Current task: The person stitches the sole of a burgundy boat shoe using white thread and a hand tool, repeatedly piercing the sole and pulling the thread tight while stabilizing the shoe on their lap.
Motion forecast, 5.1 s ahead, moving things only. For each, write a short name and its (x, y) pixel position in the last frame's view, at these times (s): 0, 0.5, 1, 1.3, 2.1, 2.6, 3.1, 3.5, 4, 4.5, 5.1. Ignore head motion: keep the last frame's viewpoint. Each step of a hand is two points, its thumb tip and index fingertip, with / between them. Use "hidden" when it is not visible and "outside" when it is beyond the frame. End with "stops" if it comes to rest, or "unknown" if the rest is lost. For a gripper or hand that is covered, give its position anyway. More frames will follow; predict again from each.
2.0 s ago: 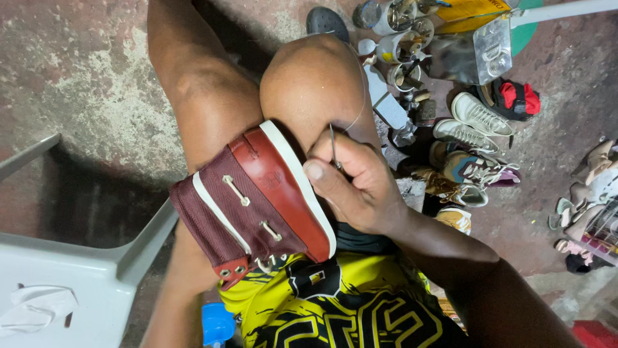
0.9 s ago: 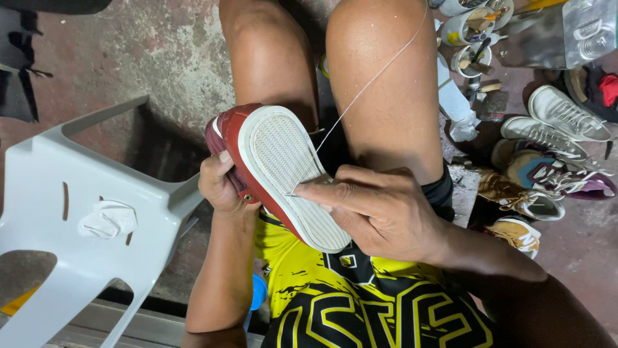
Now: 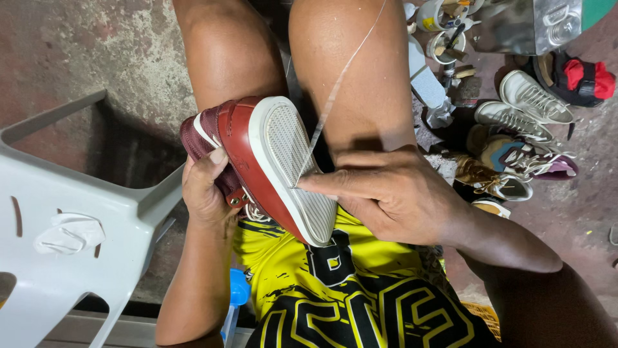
burgundy boat shoe: (263, 166) (266, 147) (262, 142) (254, 139) (261, 146) (223, 159) (210, 194) (221, 196) (246, 175) (292, 170) (299, 150)
wooden-handled stitching awl: (301, 188) (319, 162) (313, 147) (308, 156) (275, 170) (258, 177) (171, 225) (195, 221) (254, 177) (303, 160) (362, 140)
white thread: (336, 89) (334, 79) (330, 67) (330, 64) (325, 62) (269, 128) (234, 147) (240, 197) (456, 82) (369, 104) (197, 147)
left hand: (217, 155)/(223, 124) (294, 193)/(282, 140) (298, 186)/(288, 151) (291, 179)/(285, 153) (296, 184)/(289, 153) (193, 182)/(197, 119) (142, 207)/(147, 146) (150, 205)/(147, 144) (183, 176)/(214, 137) (304, 180)/(300, 129) (147, 165)/(155, 155)
right hand: (337, 194)/(307, 179) (352, 176)/(324, 152) (342, 170)/(321, 148) (329, 158)/(315, 155) (312, 162)/(310, 154) (413, 164)/(408, 160) (441, 170)/(426, 125) (297, 203)/(290, 188) outside (373, 201)/(366, 167) (368, 139)/(356, 134)

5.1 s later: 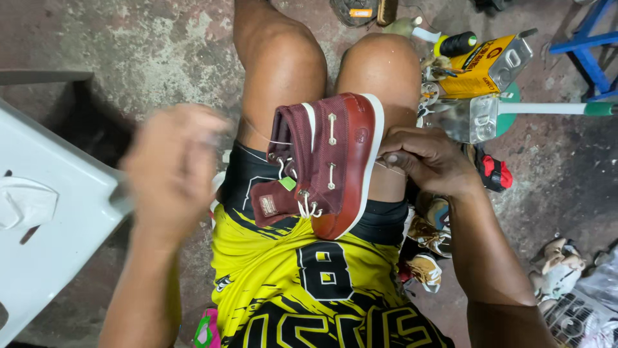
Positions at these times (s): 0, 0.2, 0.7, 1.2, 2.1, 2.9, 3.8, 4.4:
burgundy boat shoe: (323, 162) (323, 161) (326, 160) (330, 161) (319, 159) (300, 155) (284, 157) (270, 177)
white thread: (256, 130) (240, 131) (240, 126) (273, 149) hidden hidden hidden (367, 162)
left hand: (203, 136)/(216, 128) (297, 171)/(301, 157) (284, 176)/(297, 160) (265, 158)/(259, 129) (273, 152)/(271, 155) (289, 175)/(279, 139) (272, 180)/(268, 146) (270, 200)/(266, 151)
right hand: (385, 161)/(378, 155) (379, 159)/(371, 153) (380, 157)/(374, 152) (388, 156)/(382, 152) (380, 159)/(372, 153) (380, 160)/(373, 152) (369, 172)/(376, 154) (368, 173)/(404, 154)

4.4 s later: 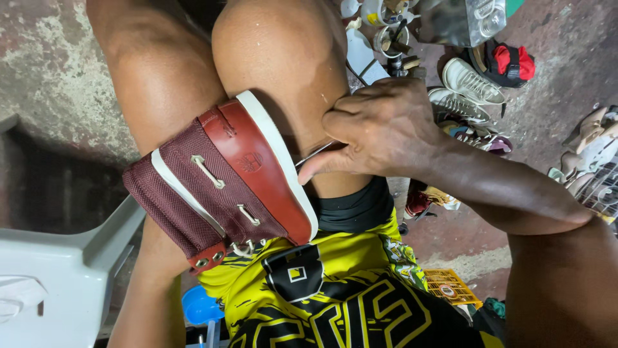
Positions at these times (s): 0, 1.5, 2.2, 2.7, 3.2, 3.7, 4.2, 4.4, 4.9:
burgundy boat shoe: (224, 182) (192, 164) (192, 159) (215, 187) (219, 181) (222, 178) (211, 165) (206, 167) (211, 174)
wooden-handled stitching awl: (319, 151) (321, 168) (340, 154) (355, 142) (314, 158) (312, 151) (346, 168) (348, 161) (355, 133)
white thread: (307, 159) (289, 180) (300, 126) (318, 158) (297, 152) (74, 175) (287, 143) (282, 148) (334, 130)
left hand: (224, 217)/(199, 167) (316, 191)/(292, 119) (324, 197)/(282, 105) (83, 221)/(85, 216) (170, 200)/(164, 226) (63, 210)/(60, 232) (223, 208)/(195, 170) (224, 214)/(188, 173) (222, 238)/(179, 191)
right hand: (311, 174)/(352, 133) (298, 175)/(300, 169) (458, 84)/(460, 61) (359, 156)/(328, 111) (267, 200)/(279, 130) (269, 192)/(280, 124) (330, 206)/(321, 113) (303, 196)/(293, 127) (355, 112)/(342, 130)

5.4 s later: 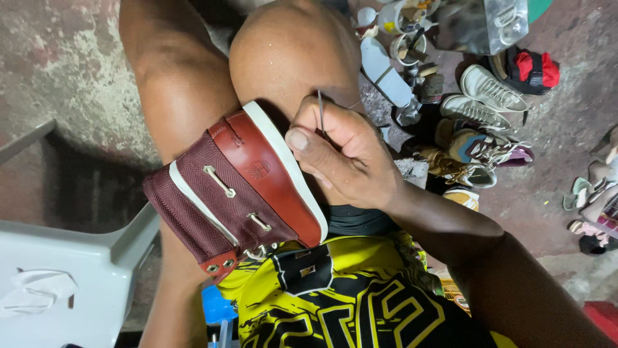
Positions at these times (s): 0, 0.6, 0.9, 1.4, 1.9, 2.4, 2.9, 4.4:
burgundy boat shoe: (238, 191) (226, 170) (233, 192) (231, 195) (234, 176) (236, 162) (232, 153) (251, 169)
wooden-handled stitching awl: (323, 126) (332, 166) (289, 211) (264, 223) (296, 181) (291, 155) (281, 152) (323, 139)
white thread: (353, 104) (303, 150) (345, 138) (331, 140) (301, 162) (337, 115) hidden (168, 210)
left hand: (228, 218)/(213, 170) (182, 174)/(178, 135) (194, 217)/(182, 149) (201, 221)/(191, 157) (271, 207)/(249, 155) (277, 187)/(274, 169) (271, 177)/(270, 169) (126, 202)/(145, 208)
right hand: (296, 136)/(307, 156) (355, 167)/(339, 154) (319, 212)/(294, 200) (306, 222)/(274, 211) (330, 187)/(305, 171) (315, 161)/(295, 148) (293, 151)/(291, 153) (330, 146)/(318, 140)

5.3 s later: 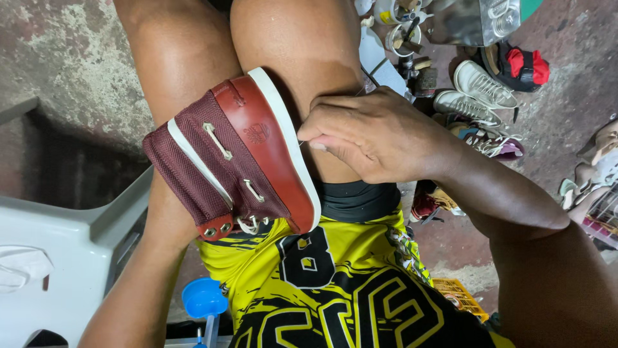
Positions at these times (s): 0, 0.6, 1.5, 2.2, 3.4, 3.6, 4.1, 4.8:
burgundy boat shoe: (237, 159) (231, 155) (217, 157) (217, 157) (206, 132) (211, 133) (227, 150) (237, 156)
wooden-handled stitching awl: (304, 143) (325, 136) (353, 126) (359, 136) (326, 151) (322, 153) (334, 140) (327, 131)
white thread: (365, 85) (345, 101) (315, 126) (322, 127) (304, 112) (319, 110) (307, 122) (108, 157)
left hand: (234, 171)/(213, 118) (232, 174)/(218, 122) (111, 183)/(97, 161) (280, 139)/(282, 122) (330, 164)/(288, 59) (329, 169)/(295, 71) (217, 189)/(214, 180) (89, 176)/(97, 198)
right hand: (318, 146)/(310, 137) (304, 157)/(317, 130) (352, 130)/(399, 120) (328, 168)/(314, 106) (462, 99)/(454, 78) (336, 144)/(327, 109) (297, 177)/(301, 106) (282, 170)/(293, 100)

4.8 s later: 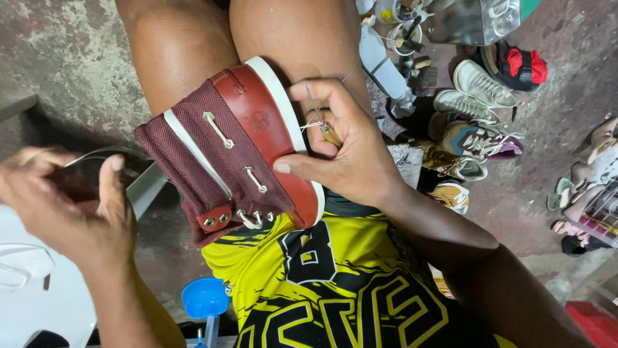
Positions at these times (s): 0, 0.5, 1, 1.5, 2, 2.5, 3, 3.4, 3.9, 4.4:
burgundy boat shoe: (234, 153) (222, 155) (213, 159) (228, 168) (232, 145) (224, 184) (230, 186) (227, 173) (239, 147) (234, 149)
wooden-handled stitching awl: (325, 128) (354, 149) (375, 103) (323, 113) (338, 110) (304, 180) (255, 205) (268, 187) (293, 134) (284, 134)
white thread: (101, 153) (313, 112) (322, 121) (344, 58) (340, 84) (336, 110) (329, 117) (328, 104) (322, 94) (330, 77)
left hand: (82, 172)/(90, 195) (234, 182)/(222, 152) (209, 199)/(180, 151) (223, 199)/(198, 154) (238, 151)/(229, 116) (183, 198)/(177, 127) (183, 201)/(191, 143) (213, 188)/(198, 134) (281, 162)/(265, 132) (274, 160)/(259, 138)
right hand: (280, 167)/(291, 96) (337, 189)/(331, 99) (349, 110)/(350, 119) (287, 114)/(305, 128) (347, 85)/(317, 101) (330, 183)/(308, 167) (299, 204)/(264, 194) (316, 202)/(279, 179) (326, 140)/(295, 123) (308, 136)/(290, 128)

